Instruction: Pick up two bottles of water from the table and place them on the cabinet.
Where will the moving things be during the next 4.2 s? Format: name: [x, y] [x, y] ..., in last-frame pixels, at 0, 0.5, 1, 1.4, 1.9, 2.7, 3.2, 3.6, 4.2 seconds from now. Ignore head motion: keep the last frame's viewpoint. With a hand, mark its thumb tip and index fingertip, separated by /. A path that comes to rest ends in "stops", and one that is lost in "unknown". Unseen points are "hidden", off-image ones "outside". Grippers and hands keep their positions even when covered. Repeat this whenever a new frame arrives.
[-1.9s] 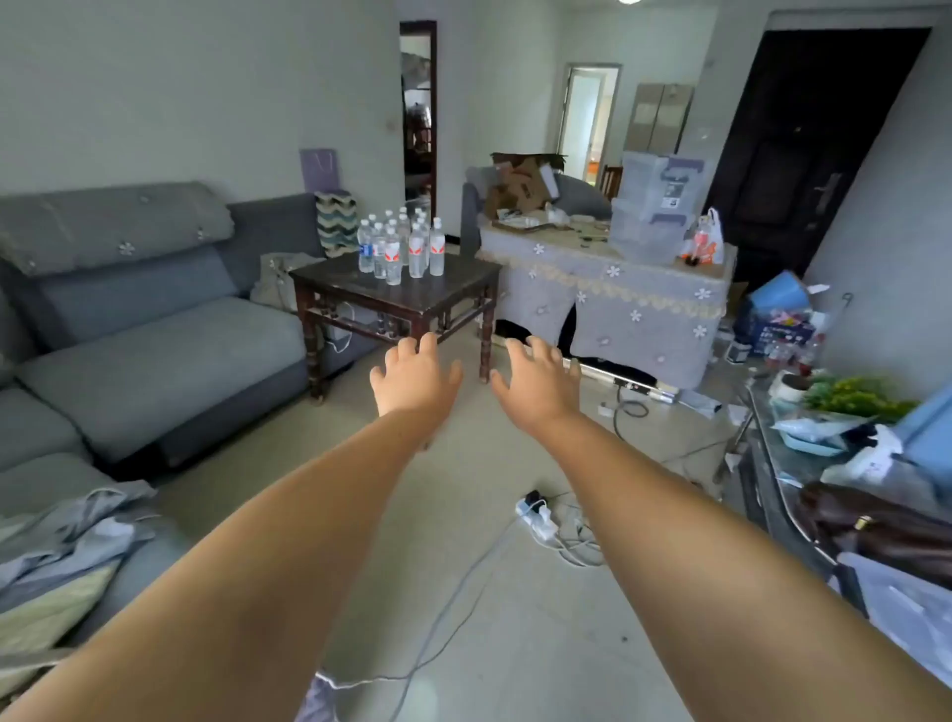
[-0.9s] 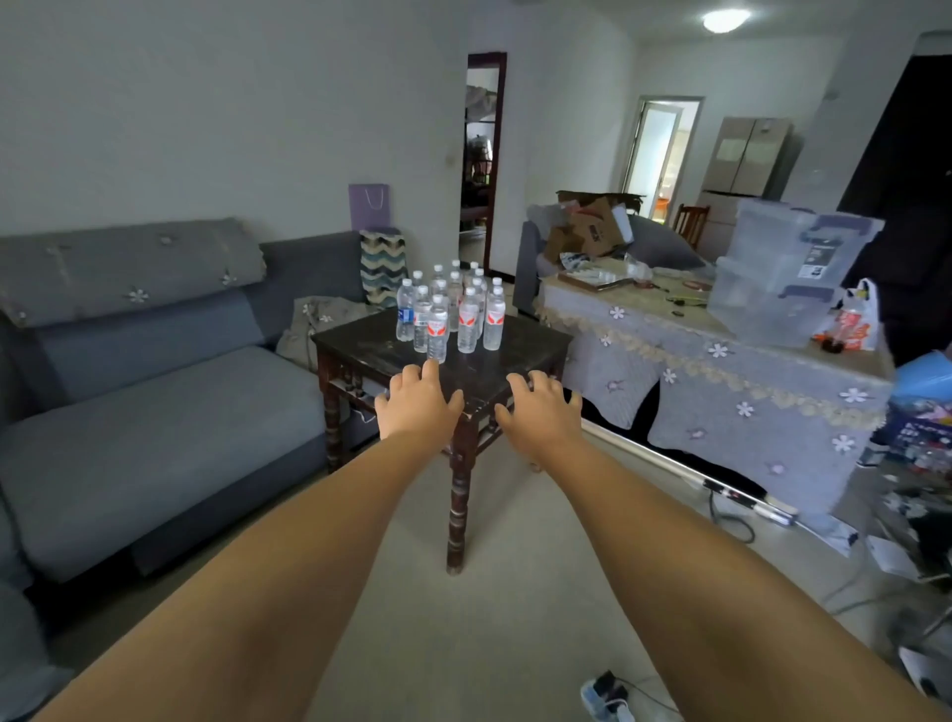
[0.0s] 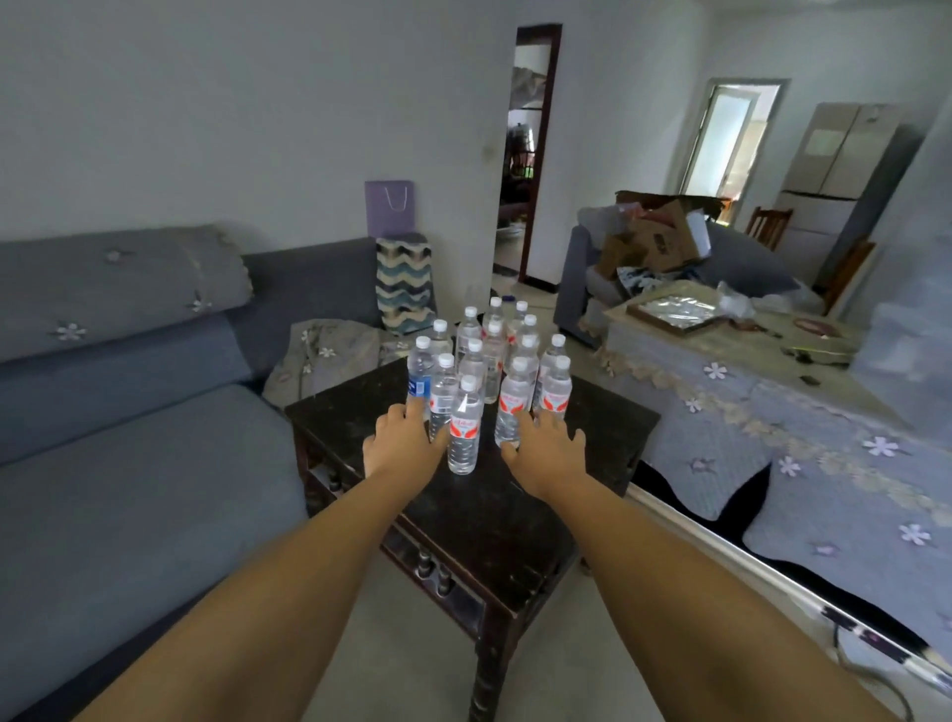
water bottle with red and white label: [443, 396] [443, 396] [446, 397] [459, 414] [584, 452] outside hidden hidden hidden
water bottle with red and white label: [464, 426] [464, 426] [469, 427] [495, 422] [657, 466] outside hidden hidden hidden
left hand: [444, 422]/[416, 393] [443, 407]/[433, 390] [466, 397]/[448, 392] [472, 415]/[461, 397] [609, 454]/[594, 425] outside unknown
right hand: [503, 440]/[517, 411] [455, 430]/[485, 410] [447, 435]/[475, 416] [475, 424]/[501, 406] [628, 458]/[659, 451] outside unknown

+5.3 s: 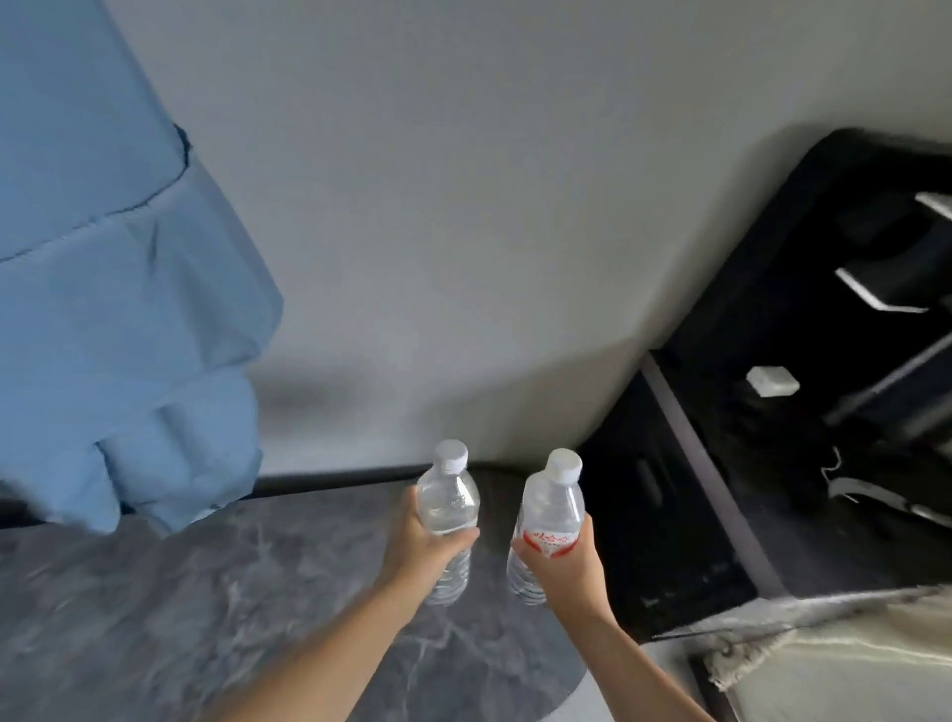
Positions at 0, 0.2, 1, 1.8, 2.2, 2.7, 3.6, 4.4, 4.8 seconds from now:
water bottle with red and white label: [448, 521] [470, 486] [502, 454] [507, 460] [507, 460] [507, 460] hidden hidden hidden
water bottle with red and white label: [547, 527] [531, 495] [543, 462] [547, 464] [547, 464] [547, 464] hidden hidden hidden
left hand: [486, 530]/[453, 488] [493, 498]/[468, 469] [522, 470]/[500, 443] [520, 441]/[486, 416] [424, 487]/[413, 467] outside unknown
right hand: [514, 538]/[551, 501] [503, 508]/[530, 479] [513, 471]/[537, 450] [566, 458]/[570, 431] [498, 485]/[486, 465] outside unknown

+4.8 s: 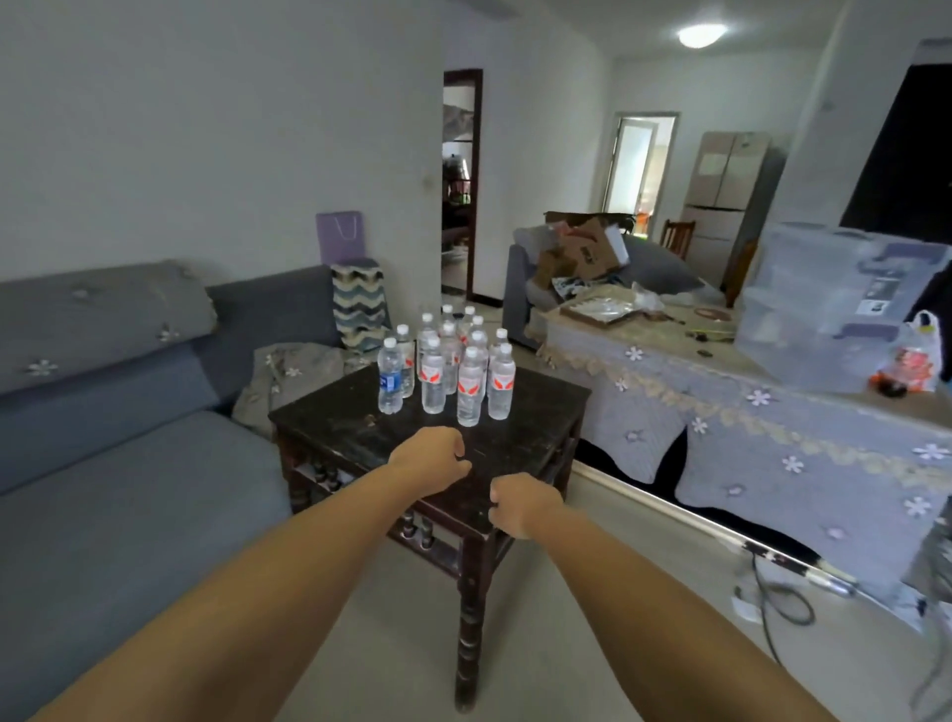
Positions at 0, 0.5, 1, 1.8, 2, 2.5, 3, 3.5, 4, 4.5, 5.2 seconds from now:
water bottle with red and white label: [470, 387] [470, 387] [470, 387] [473, 385] [471, 389] [494, 383] [558, 382] [631, 437] outside hidden hidden
water bottle with red and white label: [501, 383] [501, 383] [501, 383] [504, 379] [504, 388] [536, 379] [598, 390] [687, 477] outside hidden hidden
left hand: [469, 460]/[458, 452] [456, 406]/[450, 404] [466, 401]/[451, 397] [483, 393]/[467, 381] [483, 390]/[466, 382] [509, 380]/[492, 371] [574, 380]/[562, 369] [651, 445]/[647, 432] outside unknown
right hand: [492, 507]/[497, 500] [486, 421]/[490, 421] [496, 406]/[502, 410] [490, 383]/[512, 376] [492, 388]/[511, 385] [522, 377]/[542, 369] [579, 387]/[604, 381] [668, 458]/[709, 469] outside unknown

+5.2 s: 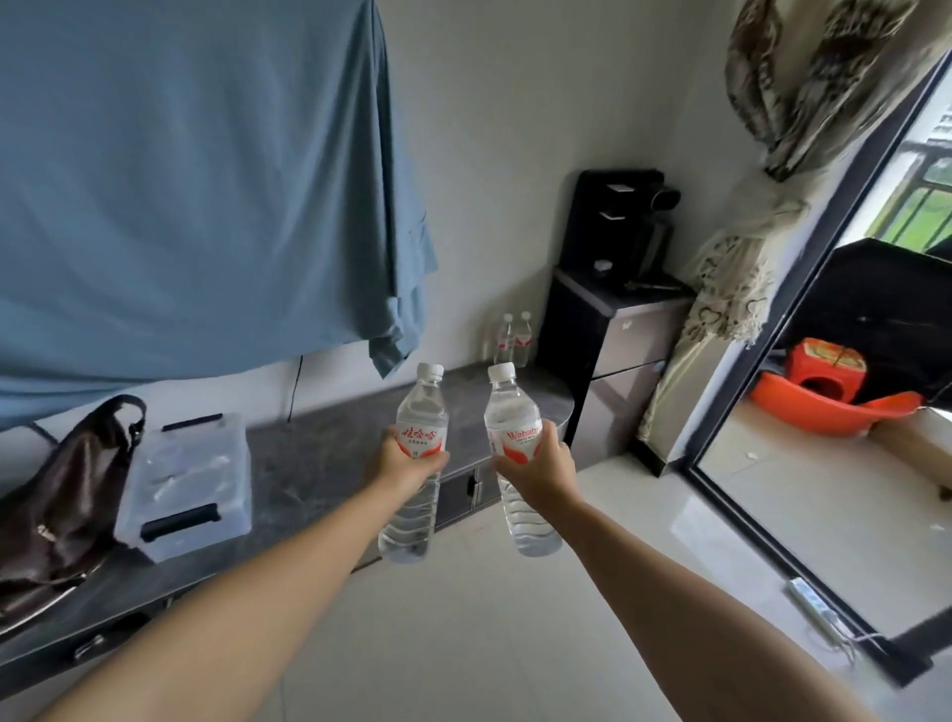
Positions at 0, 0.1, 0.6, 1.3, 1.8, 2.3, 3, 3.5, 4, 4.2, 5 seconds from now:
water bottle with red and white label: [416, 462] [436, 440] [511, 338] [485, 331] [470, 346] [473, 355] [475, 357] [475, 357] hidden hidden hidden
water bottle with red and white label: [519, 457] [531, 436] [574, 335] [521, 323] [492, 341] [493, 351] [493, 360] [493, 360] hidden hidden hidden
left hand: [450, 456]/[417, 437] [466, 435]/[435, 418] [532, 333]/[508, 329] [499, 330]/[482, 326] [485, 345]/[467, 343] [484, 359]/[469, 350] [489, 322]/[469, 316] [452, 297]/[443, 296] [339, 312]/[331, 319] [278, 354]/[261, 361] unknown
right hand: [493, 458]/[523, 432] [508, 435]/[536, 413] [558, 335]/[575, 322] [511, 323]/[523, 319] [482, 342]/[493, 337] [481, 356]/[493, 348] [503, 319]/[509, 312] [471, 293]/[465, 297] [359, 306]/[349, 309] [295, 341]/[276, 341] outside

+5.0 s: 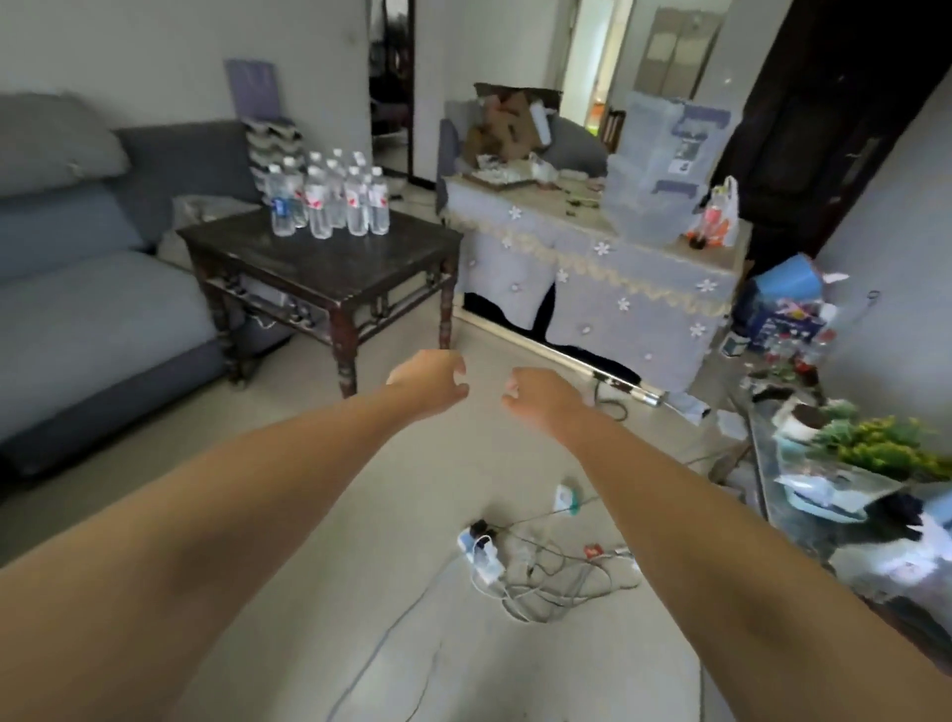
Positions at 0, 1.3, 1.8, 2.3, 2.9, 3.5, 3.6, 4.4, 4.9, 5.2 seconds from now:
water bottle with blue label: [280, 201] [280, 201] [280, 201] [280, 201] [282, 207] [290, 203] [295, 197] [408, 212] [454, 252] [452, 301]
water bottle with red and white label: [318, 204] [318, 204] [318, 204] [318, 204] [321, 208] [324, 204] [331, 198] [436, 213] [463, 259] [431, 327]
left hand: [464, 383]/[464, 370] [251, 231]/[252, 230] [280, 201]/[277, 202] [285, 205]/[273, 199] [295, 213]/[275, 204] [298, 204]/[291, 202] [303, 197]/[295, 195] [414, 215]/[415, 212] [451, 255]/[467, 254] [444, 310]/[468, 309]
right hand: [507, 395]/[508, 391] [273, 237]/[283, 243] [305, 201]/[311, 206] [311, 207]/[326, 201] [305, 212]/[330, 209] [312, 205]/[330, 201] [318, 199]/[337, 194] [422, 214]/[447, 212] [457, 257]/[486, 265] [435, 320]/[458, 342]

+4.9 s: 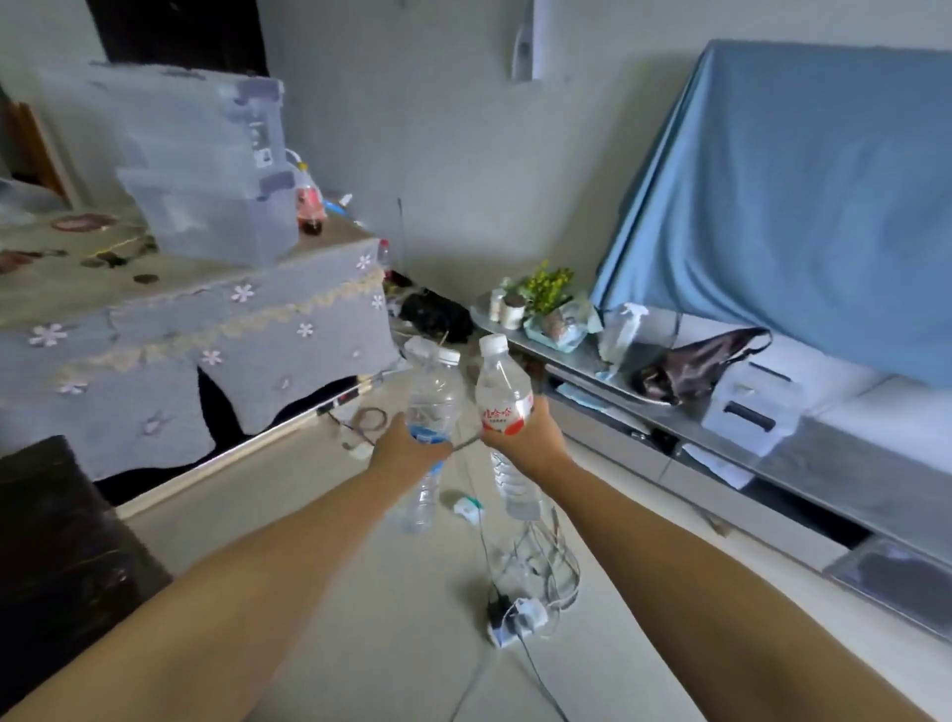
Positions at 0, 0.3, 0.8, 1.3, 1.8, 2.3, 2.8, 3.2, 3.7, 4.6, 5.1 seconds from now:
water bottle with blue label: [430, 438] [597, 471] outside outside outside outside outside outside outside outside outside
water bottle with red and white label: [507, 426] [699, 506] outside outside outside outside outside outside outside outside outside
left hand: [452, 445]/[423, 424] [619, 486]/[592, 457] outside outside outside outside outside outside outside outside outside
right hand: [480, 435]/[516, 404] [659, 501]/[704, 481] outside outside outside outside outside outside outside outside outside

